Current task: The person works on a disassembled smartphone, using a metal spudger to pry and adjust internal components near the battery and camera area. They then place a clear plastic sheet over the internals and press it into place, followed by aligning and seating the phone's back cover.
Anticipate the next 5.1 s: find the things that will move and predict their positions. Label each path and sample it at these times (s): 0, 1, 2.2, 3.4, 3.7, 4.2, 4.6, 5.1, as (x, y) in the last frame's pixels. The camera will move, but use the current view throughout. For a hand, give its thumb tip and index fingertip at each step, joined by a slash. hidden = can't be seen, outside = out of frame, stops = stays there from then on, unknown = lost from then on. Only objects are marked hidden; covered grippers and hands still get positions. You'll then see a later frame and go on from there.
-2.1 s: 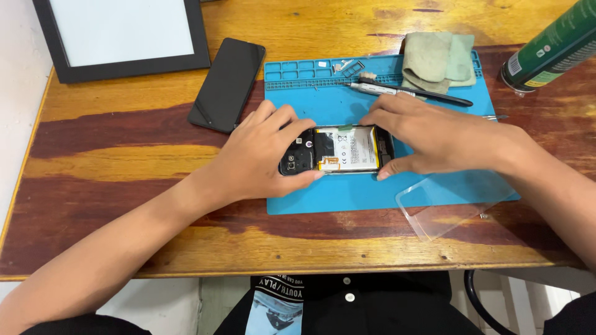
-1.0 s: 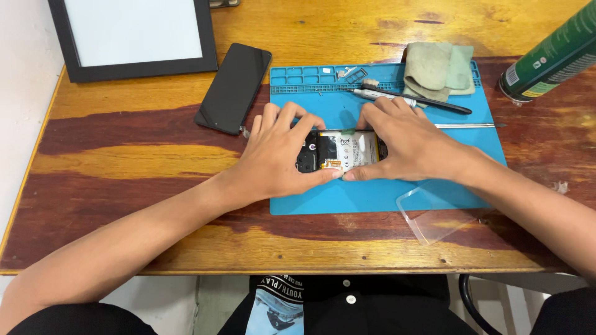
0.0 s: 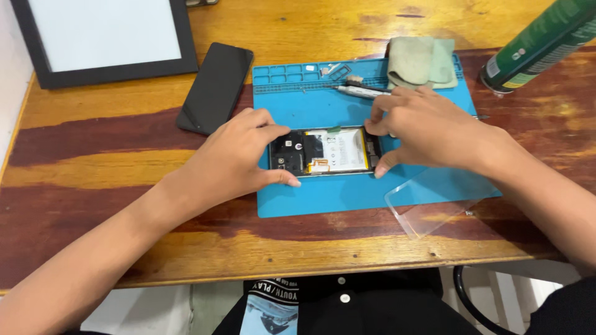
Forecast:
left hand: (294, 190)/(288, 133) (289, 186)/(282, 130) (282, 208)/(268, 165) (311, 197)/(302, 157) (308, 201)/(299, 154) (304, 202)/(293, 133) (284, 216)/(273, 137) (284, 220)/(268, 164)
right hand: (381, 176)/(370, 129) (382, 173)/(379, 121) (366, 189)/(358, 127) (365, 188)/(355, 127) (366, 186)/(355, 125) (368, 189)/(343, 127) (377, 187)/(346, 126) (379, 184)/(367, 133)

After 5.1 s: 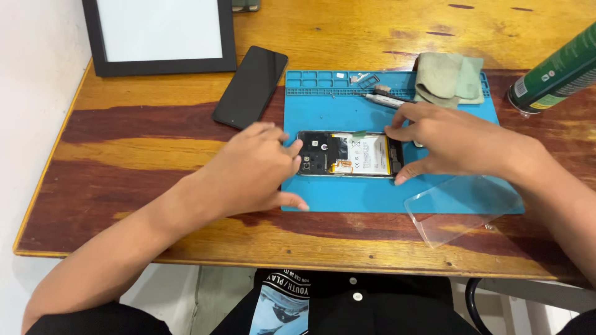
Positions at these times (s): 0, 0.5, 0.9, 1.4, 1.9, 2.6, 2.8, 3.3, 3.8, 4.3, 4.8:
opened smartphone with exposed battery: (348, 154) (353, 149) (352, 138) (354, 132) (357, 132) (356, 132) (355, 132) (353, 137) (351, 132) (349, 127) (347, 153)
left hand: (301, 212)/(290, 157) (316, 180)/(317, 144) (315, 148)/(338, 137) (314, 138)/(342, 124) (317, 137)/(345, 122) (317, 138)/(339, 126) (328, 142)/(333, 118) (333, 140)/(331, 131) (333, 150)/(317, 142) (320, 164)/(314, 161) (296, 95)/(291, 93)
right hand: (397, 185)/(388, 135) (404, 174)/(388, 126) (408, 147)/(390, 137) (408, 133)/(392, 135) (407, 133)/(394, 136) (406, 133)/(393, 136) (407, 134)/(391, 136) (405, 150)/(387, 139) (403, 140)/(391, 137) (404, 132)/(392, 134) (401, 179)/(387, 138)

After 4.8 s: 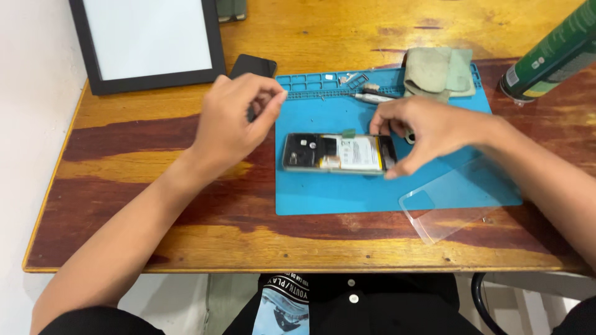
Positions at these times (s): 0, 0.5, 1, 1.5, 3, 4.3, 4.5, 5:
opened smartphone with exposed battery: (339, 154) (343, 141) (340, 157) (340, 128) (334, 165) (329, 168) stops
silver precision screwdriver: (377, 99) (377, 99) (377, 99) (377, 99) (377, 99) (383, 87) (382, 89) (372, 88)
left hand: (284, 99)/(278, 98) (287, 104)/(303, 110) (311, 186)/(319, 130) (302, 117)/(302, 114) (300, 194)/(310, 144) (303, 130)/(302, 121) (304, 126)/(304, 122) (309, 129)/(307, 123)
right hand: (393, 175)/(378, 136) (380, 128)/(377, 140) (378, 190)/(377, 138) (373, 114)/(369, 109) (380, 180)/(362, 140) (390, 92)/(389, 80) (383, 94)/(382, 82) (366, 97)/(363, 88)

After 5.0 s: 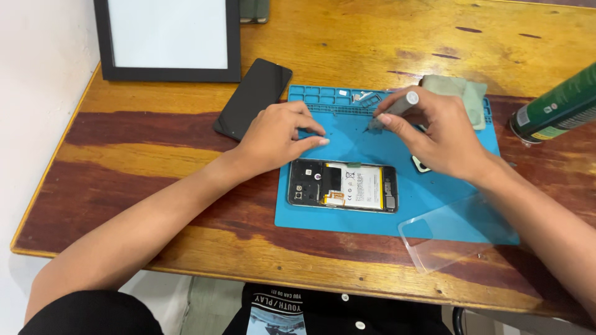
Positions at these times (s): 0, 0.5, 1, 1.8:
silver precision screwdriver: (393, 111) (369, 99) (359, 112) (362, 114)
left hand: (324, 142)/(321, 135) (318, 132)/(312, 126) (323, 152)/(310, 146) (315, 137)/(315, 131)
right hand: (384, 118)/(382, 108) (367, 92)/(363, 94) (362, 104)/(356, 106) (362, 114)/(362, 106)

